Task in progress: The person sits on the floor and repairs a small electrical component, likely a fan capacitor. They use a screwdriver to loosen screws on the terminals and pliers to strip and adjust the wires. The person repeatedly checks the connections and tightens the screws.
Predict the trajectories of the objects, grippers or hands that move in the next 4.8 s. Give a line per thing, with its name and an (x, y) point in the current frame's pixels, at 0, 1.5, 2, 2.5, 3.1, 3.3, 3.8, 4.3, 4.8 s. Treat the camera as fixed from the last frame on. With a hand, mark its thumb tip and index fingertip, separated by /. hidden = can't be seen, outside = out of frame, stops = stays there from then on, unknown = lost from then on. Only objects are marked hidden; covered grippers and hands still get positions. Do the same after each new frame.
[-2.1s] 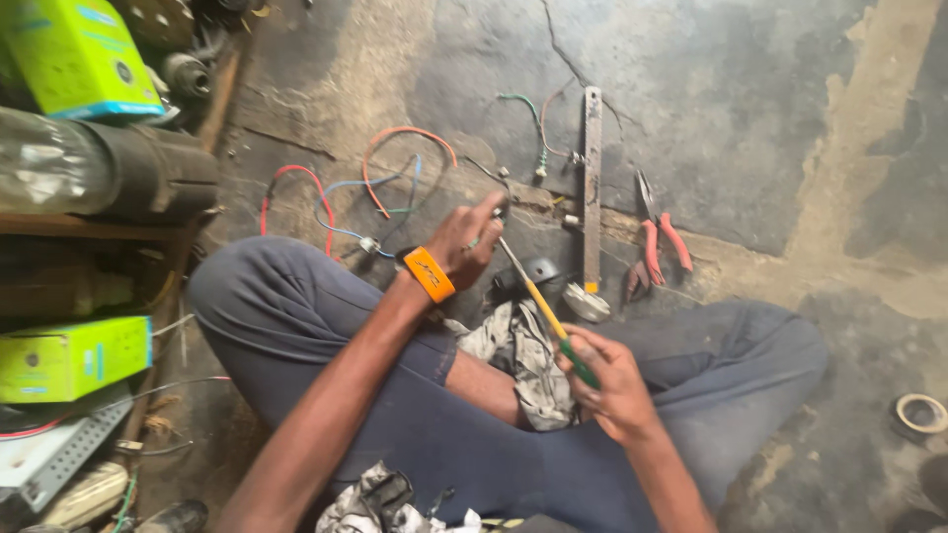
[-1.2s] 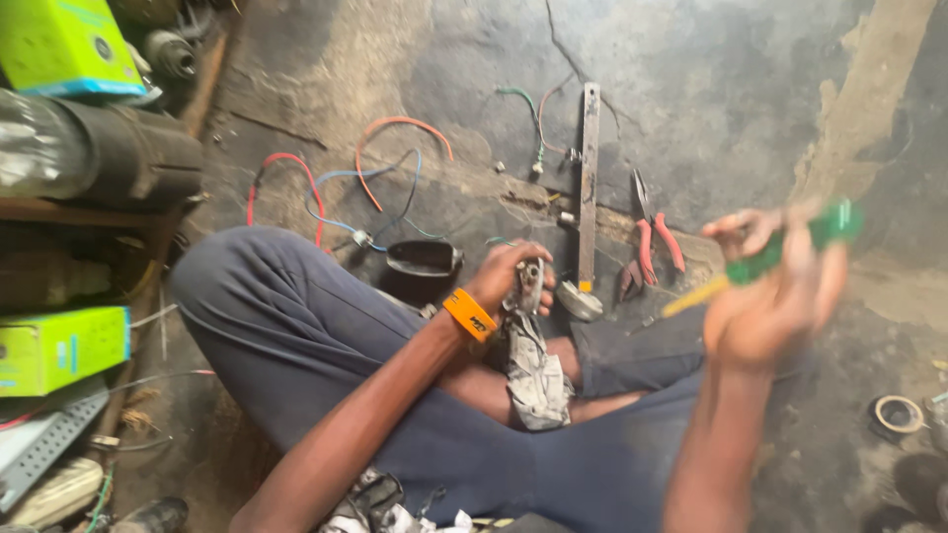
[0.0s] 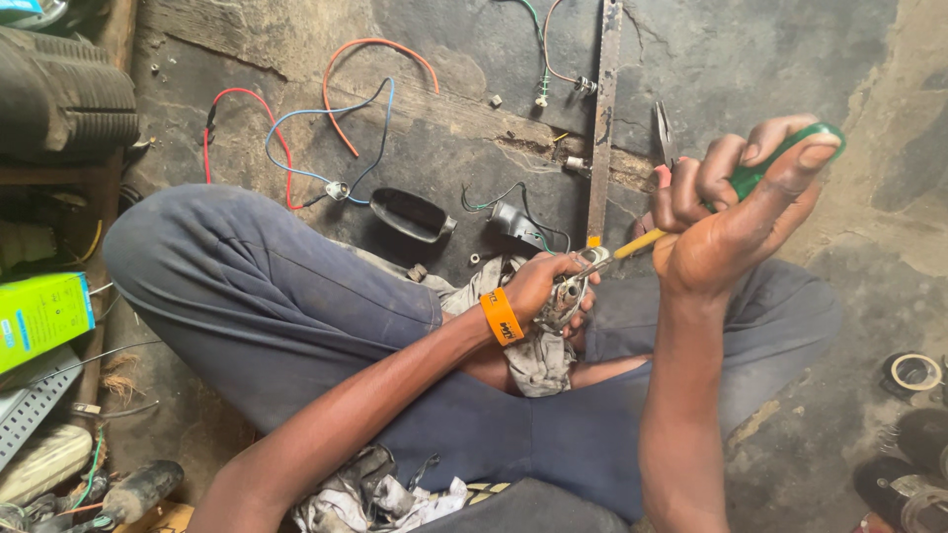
green-handled screwdriver with yellow shaft: (662, 231) (653, 280) (640, 267) (658, 274) (674, 283) (675, 285) (677, 296) (681, 304) (692, 304)
right hand: (837, 160)/(751, 167) (748, 239)/(714, 258) (774, 179)/(724, 196) (818, 190)/(769, 246) (736, 289)/(719, 261) (733, 297)/(683, 265) (719, 322)/(690, 282) (704, 321)/(702, 299) (716, 294)/(718, 276)

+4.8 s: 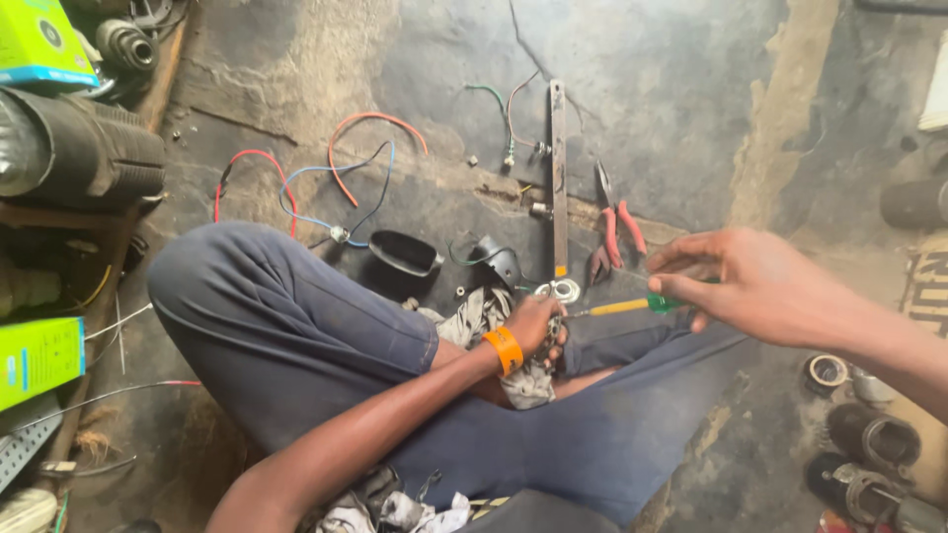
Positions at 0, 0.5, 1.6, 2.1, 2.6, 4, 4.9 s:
green-handled screwdriver with yellow shaft: (646, 303) (636, 313) (661, 318) (663, 317) (660, 310) (668, 322) (657, 314)
right hand: (662, 291)/(662, 281) (684, 336)/(640, 297) (696, 314)/(687, 311) (687, 299)/(682, 283) (677, 322)/(669, 297) (723, 330)/(719, 324) (724, 333)/(705, 311)

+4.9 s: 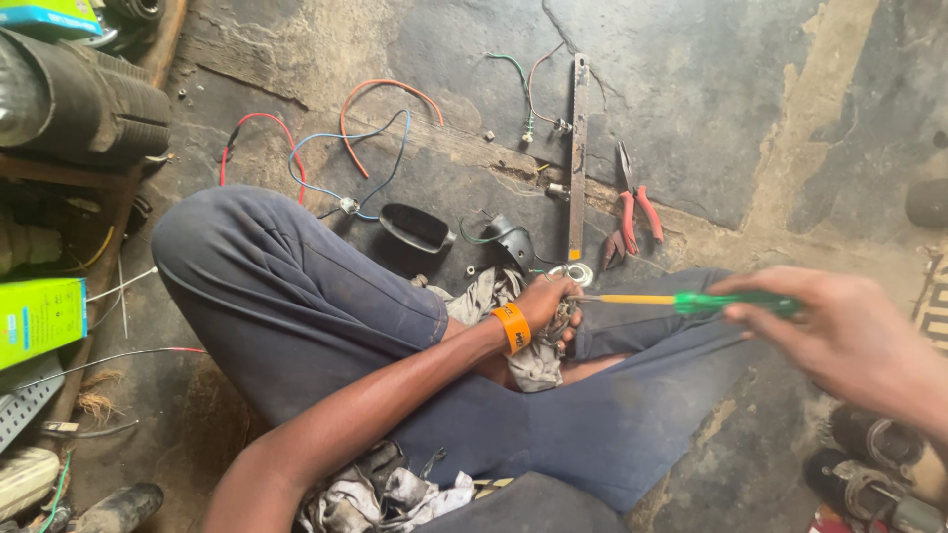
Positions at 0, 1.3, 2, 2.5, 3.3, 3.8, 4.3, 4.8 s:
green-handled screwdriver with yellow shaft: (675, 301) (603, 158) (603, 158) (603, 158) (603, 158) (603, 158) (603, 158) (612, 163)
metal reflector socket with green and black wires: (564, 312) (514, 227) (530, 235) (546, 247) (551, 232) (557, 235) (543, 243) (542, 246)
left hand: (573, 290)/(580, 300) (531, 212)/(525, 207) (522, 231)/(552, 189) (545, 270)/(555, 217) (560, 238)/(564, 212) (561, 256)/(566, 217) (543, 209)/(574, 211) (531, 211)/(585, 231)
right hand: (742, 324)/(723, 300) (584, 229)/(571, 224) (591, 229)/(587, 220) (556, 251)/(560, 235) (593, 251)/(588, 227) (576, 250)/(574, 233) (638, 211)/(645, 199) (617, 195)/(622, 196)

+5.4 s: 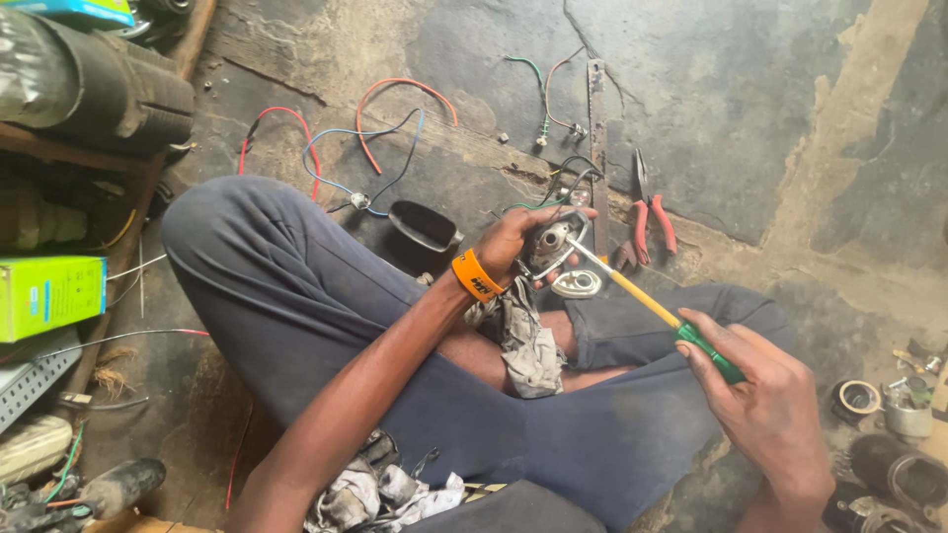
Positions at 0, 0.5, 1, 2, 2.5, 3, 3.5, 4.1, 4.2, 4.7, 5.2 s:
green-handled screwdriver with yellow shaft: (659, 311) (644, 319) (627, 314) (620, 320) (621, 317) (604, 147) (578, 140) stops
red-handled needle-nose pliers: (647, 207) (647, 207) (647, 207) (647, 207) (647, 207) (647, 207) (685, 212) (594, 318) (572, 330) (522, 323) (558, 348)
metal reflector socket with green and black wires: (550, 244) (548, 251) (546, 249) (545, 258) (544, 257) (535, 228) (524, 219) (539, 216) (544, 222) (555, 225) (561, 231)
left hand: (553, 209)/(592, 216) (557, 216)/(595, 230) (555, 221)/(591, 233) (557, 229)/(589, 250) (554, 224)/(588, 248) (538, 201)/(552, 193) (531, 183)/(530, 188) (508, 178)/(529, 190) (514, 181)/(531, 193) (539, 187)/(547, 202) (541, 187)/(549, 205)
right hand: (682, 347)/(687, 304) (663, 357)/(666, 316) (649, 359)/(652, 322) (636, 357)/(633, 325) (630, 351)/(628, 322) (608, 194)/(615, 165) (629, 197)/(657, 183) (584, 316)/(581, 297) (578, 317)/(571, 297) (573, 292)/(585, 267) (572, 296)/(565, 294)

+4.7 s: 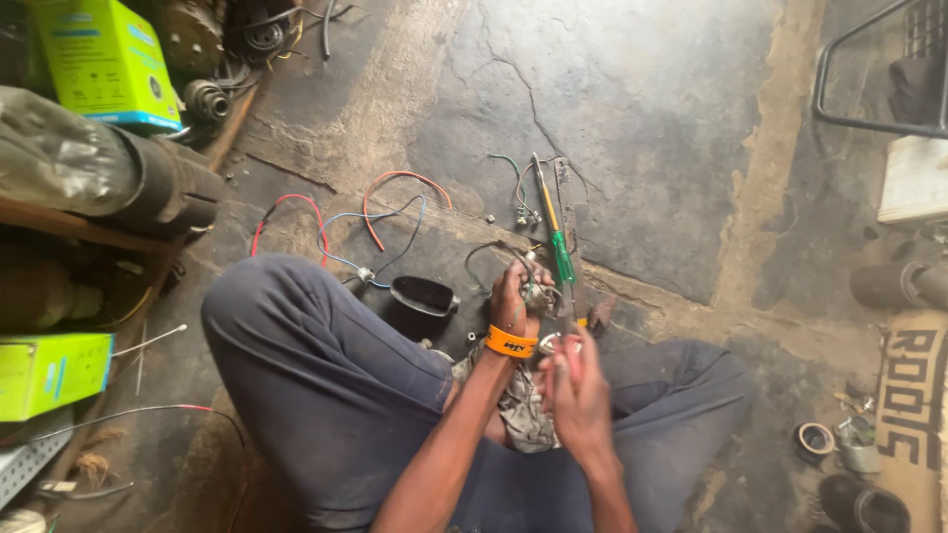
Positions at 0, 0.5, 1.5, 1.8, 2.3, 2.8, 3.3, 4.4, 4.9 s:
red-handled needle-nose pliers: (569, 349) (581, 371) (639, 397) (655, 400) (624, 382) (607, 378) (596, 375) (572, 360) (563, 359)
metal reflector socket with green and black wires: (538, 293) (543, 299) (534, 302) (532, 299) (530, 305) (529, 303) (533, 306) (548, 312) (544, 311)
left hand: (522, 261)/(529, 274) (524, 261)/(531, 277) (525, 270)/(531, 285) (518, 266)/(519, 284) (513, 267)/(514, 287) (519, 263)/(520, 279) (520, 267)/(534, 277) (545, 276)/(556, 277) (543, 286)/(553, 273)
right hand: (561, 352)/(569, 329) (560, 355)/(553, 354) (586, 370)/(578, 363) (591, 369)/(581, 365) (566, 371)/(556, 374) (570, 371)/(561, 362) (552, 366)/(544, 362) (546, 378)/(510, 368) (531, 393)/(506, 374)

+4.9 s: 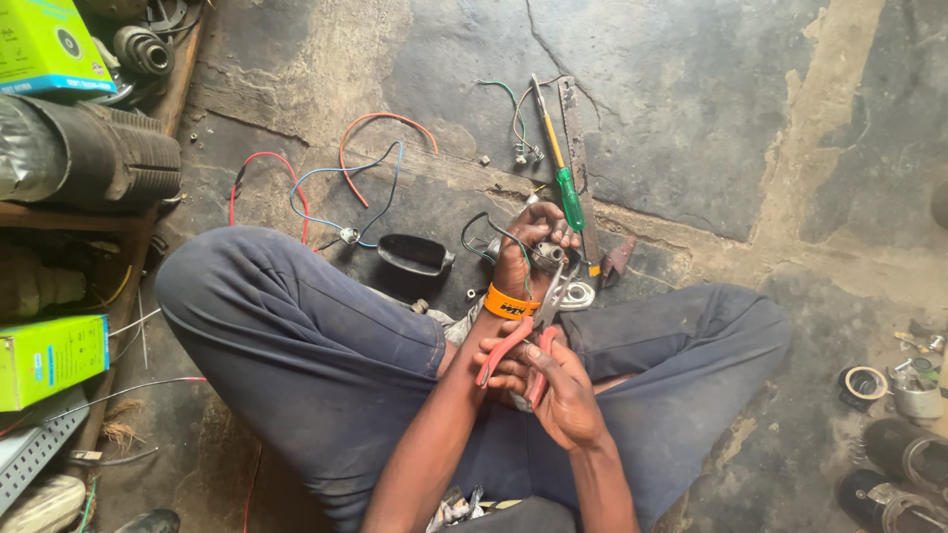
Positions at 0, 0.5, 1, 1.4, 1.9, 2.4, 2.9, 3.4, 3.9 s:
red-handled needle-nose pliers: (535, 333) (535, 331) (535, 332) (534, 335) (533, 339) (535, 338) (543, 339) (562, 353) (549, 346)
left hand: (546, 230)/(556, 214) (537, 238)/(553, 225) (543, 237)/(569, 231) (542, 237)/(572, 249) (551, 242)/(568, 256) (544, 242)/(563, 254) (545, 243)/(560, 254) (544, 239)/(568, 242) (549, 244)/(576, 256)
right hand: (533, 348)/(507, 328) (544, 337)/(502, 320) (540, 337)/(499, 325) (540, 338)/(498, 325) (545, 338)/(496, 331) (546, 337)/(498, 338) (550, 334)/(527, 349) (568, 355)/(536, 355) (557, 350)/(516, 336)

